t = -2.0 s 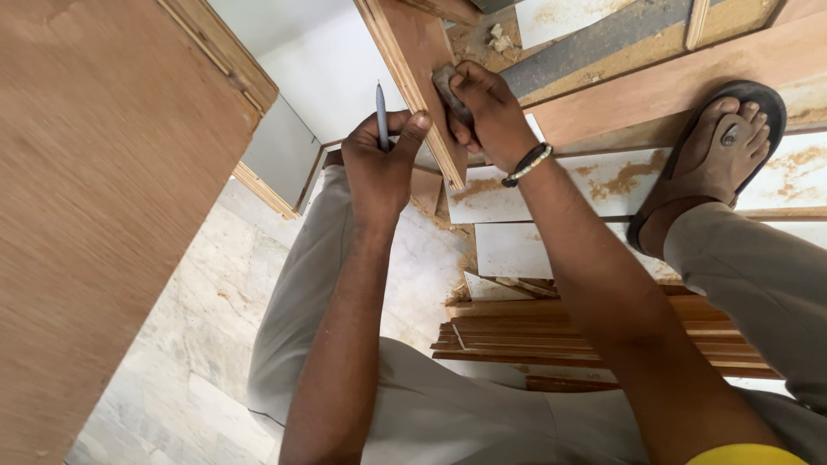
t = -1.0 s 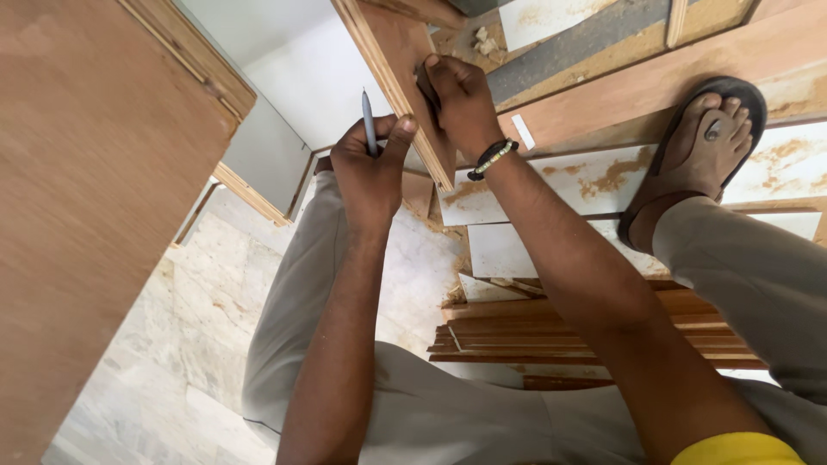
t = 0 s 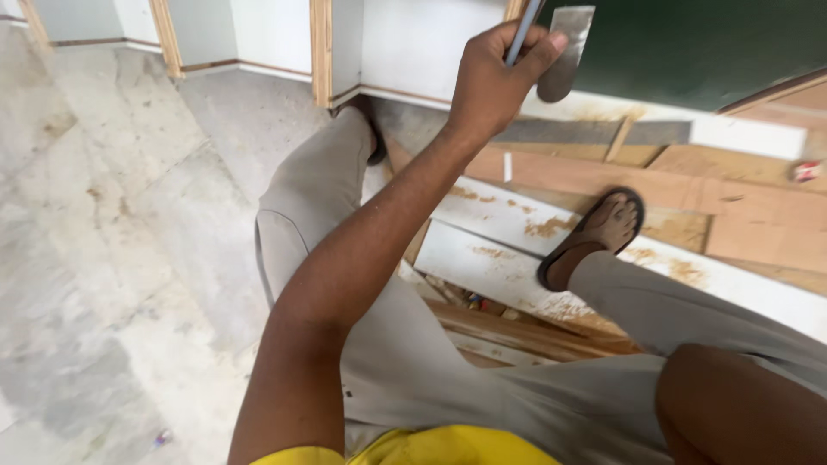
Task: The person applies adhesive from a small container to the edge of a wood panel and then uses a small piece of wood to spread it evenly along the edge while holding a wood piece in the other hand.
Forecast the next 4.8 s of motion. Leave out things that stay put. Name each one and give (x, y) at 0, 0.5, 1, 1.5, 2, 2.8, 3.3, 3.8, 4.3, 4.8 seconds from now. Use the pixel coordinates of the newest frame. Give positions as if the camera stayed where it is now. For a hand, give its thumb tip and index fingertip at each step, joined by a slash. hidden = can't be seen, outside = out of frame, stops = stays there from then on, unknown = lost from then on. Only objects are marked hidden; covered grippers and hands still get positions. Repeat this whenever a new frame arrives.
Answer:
grey pen: (523, 28) (570, 91) hidden hidden hidden hidden hidden hidden hidden hidden
flat metal scraper blade: (565, 54) (562, 111) (495, 107) (502, 113) (511, 103) (498, 92) (518, 61) (526, 75) (514, 69) (509, 71)
left hand: (561, 40)/(554, 56) (571, 118)/(564, 101) (509, 95)/(491, 95) (514, 103)/(493, 104) (523, 92)/(504, 89) (500, 87)/(488, 84) (524, 56)/(505, 68) (528, 95)/(494, 43) (534, 80)/(508, 59) (517, 76)/(497, 59)
right hand: (644, 91)/(661, 56) (566, 105)/(569, 74) outside (743, 173)/(759, 162) (533, 209)/(536, 194) (548, 210)/(555, 192) (522, 82)/(529, 58) (528, 90)/(519, 92) (524, 78)/(515, 83) (520, 61)/(509, 76)

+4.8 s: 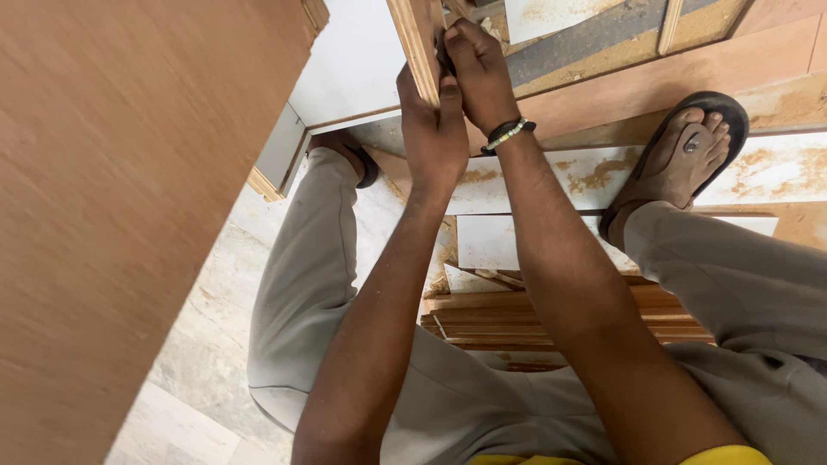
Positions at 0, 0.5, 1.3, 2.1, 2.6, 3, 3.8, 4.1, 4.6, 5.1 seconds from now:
flat metal scraper blade: (445, 54) (441, 57) (442, 62) (467, 66) (484, 68) (486, 75) (469, 49) (445, 40) (436, 39) (436, 40)
left hand: (449, 82)/(418, 57) (475, 90)/(427, 50) (495, 100)/(430, 68) (501, 98)/(427, 71) (501, 105)/(443, 73) (503, 82)/(470, 44) (445, 90)/(413, 105) (449, 79)/(426, 74) (446, 88)/(432, 71) (449, 96)/(433, 75)
right hand: (452, 35)/(448, 58) (450, 28)/(442, 61) (454, 41)/(451, 68) (440, 41)/(444, 70) (478, 45)/(483, 67) (502, 58)/(503, 68) (471, 27)/(466, 38) (460, 20)/(450, 34) (448, 17)/(441, 38) (443, 5)/(437, 37)

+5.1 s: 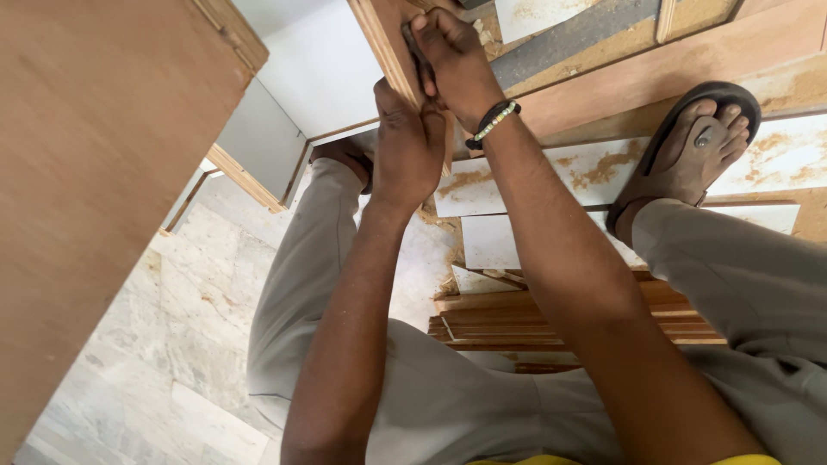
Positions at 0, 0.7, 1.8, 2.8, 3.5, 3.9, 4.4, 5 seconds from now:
flat metal scraper blade: (415, 52) (429, 35) (403, 37) hidden hidden hidden (435, 52) (406, 52)
left hand: (429, 105)/(412, 86) (426, 117)/(390, 80) (422, 104)/(407, 66) (448, 135)/(421, 82) (448, 130)/(409, 76) (453, 127)/(411, 70) (430, 115)/(391, 72) (447, 124)/(433, 85)
right hand: (418, 17)/(416, 49) (439, 57)/(429, 20) (412, 54)/(418, 42) (376, 30)/(404, 22) (369, 32)/(406, 14) (370, 37)/(412, 10) (437, 53)/(434, 49) (371, 60)/(418, 39)

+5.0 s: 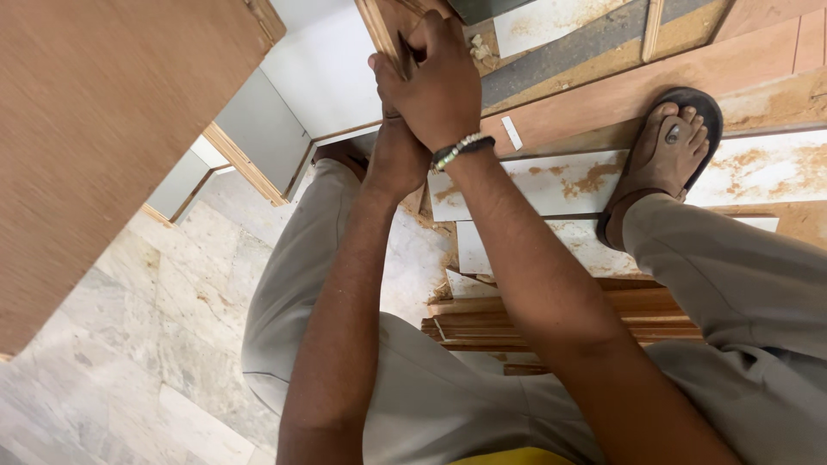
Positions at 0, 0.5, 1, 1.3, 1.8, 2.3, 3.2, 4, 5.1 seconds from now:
flat metal scraper blade: (406, 54) hidden hidden hidden (438, 37) (415, 57) hidden (435, 59) (422, 23)
left hand: (442, 125)/(431, 89) (452, 143)/(425, 87) (453, 138)/(402, 82) (454, 130)/(404, 79) (429, 110)/(393, 73) (431, 107)/(393, 77) (450, 128)/(411, 71) (435, 112)/(396, 76) (433, 110)/(393, 70)
right hand: (373, 60)/(417, 43) (367, 61)/(405, 2) (364, 54)/(400, 43) (357, 48)/(399, 39) (432, 44)/(436, 44) (408, 64)/(418, 46) (397, 25)/(414, 5) (448, 56)/(433, 55) (411, 23)/(414, 26)

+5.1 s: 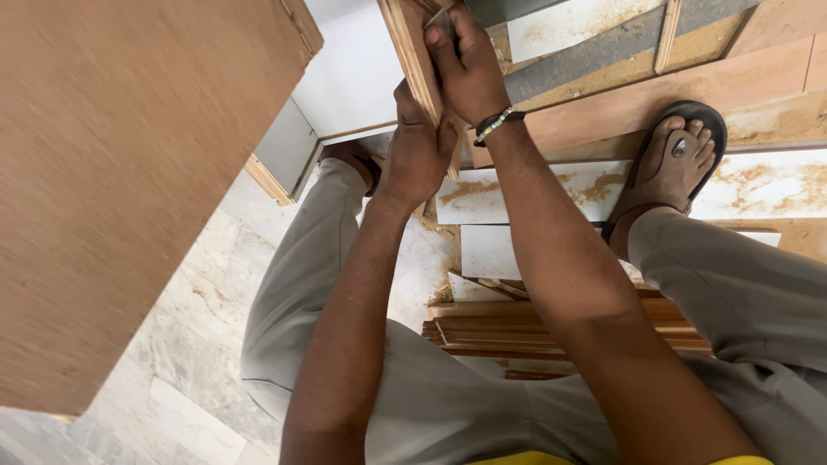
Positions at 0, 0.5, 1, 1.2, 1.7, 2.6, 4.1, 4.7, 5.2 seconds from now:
flat metal scraper blade: (441, 31) (440, 34) (437, 30) (439, 29) (472, 44) (493, 66) (451, 87) (451, 95) (450, 97)
left hand: (448, 119)/(409, 78) (444, 125)/(406, 87) (447, 121)/(411, 79) (449, 122)/(410, 83) (447, 123)/(409, 81) (448, 123)/(415, 80) (448, 124)/(418, 91) (450, 123)/(424, 91) (449, 124)/(412, 87)
right hand: (430, 31)/(432, 33) (429, 44)/(432, 51) (436, 31)/(432, 35) (439, 39)/(434, 46) (434, 49)/(436, 27) (468, 67)/(474, 70) (460, 76)/(458, 97) (456, 73)/(450, 101) (455, 73)/(450, 103)

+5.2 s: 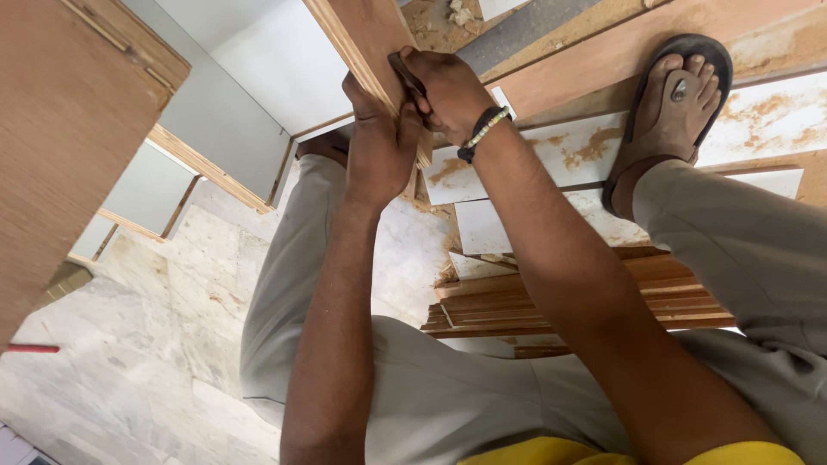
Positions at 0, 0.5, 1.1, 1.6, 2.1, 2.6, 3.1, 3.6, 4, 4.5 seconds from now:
flat metal scraper blade: (407, 76) (400, 73) (399, 63) (372, 8) (400, 62) (355, 8) (400, 66) (405, 62) (393, 52) (394, 55)
right hand: (409, 48)/(409, 83) (404, 41)/(408, 80) (401, 29)/(402, 70) outside/(382, 22) (406, 43)/(409, 69) (379, 4)/(377, 26) (409, 44)/(413, 74) (410, 38)/(409, 64) (403, 25)/(402, 51) (404, 30)/(401, 55)

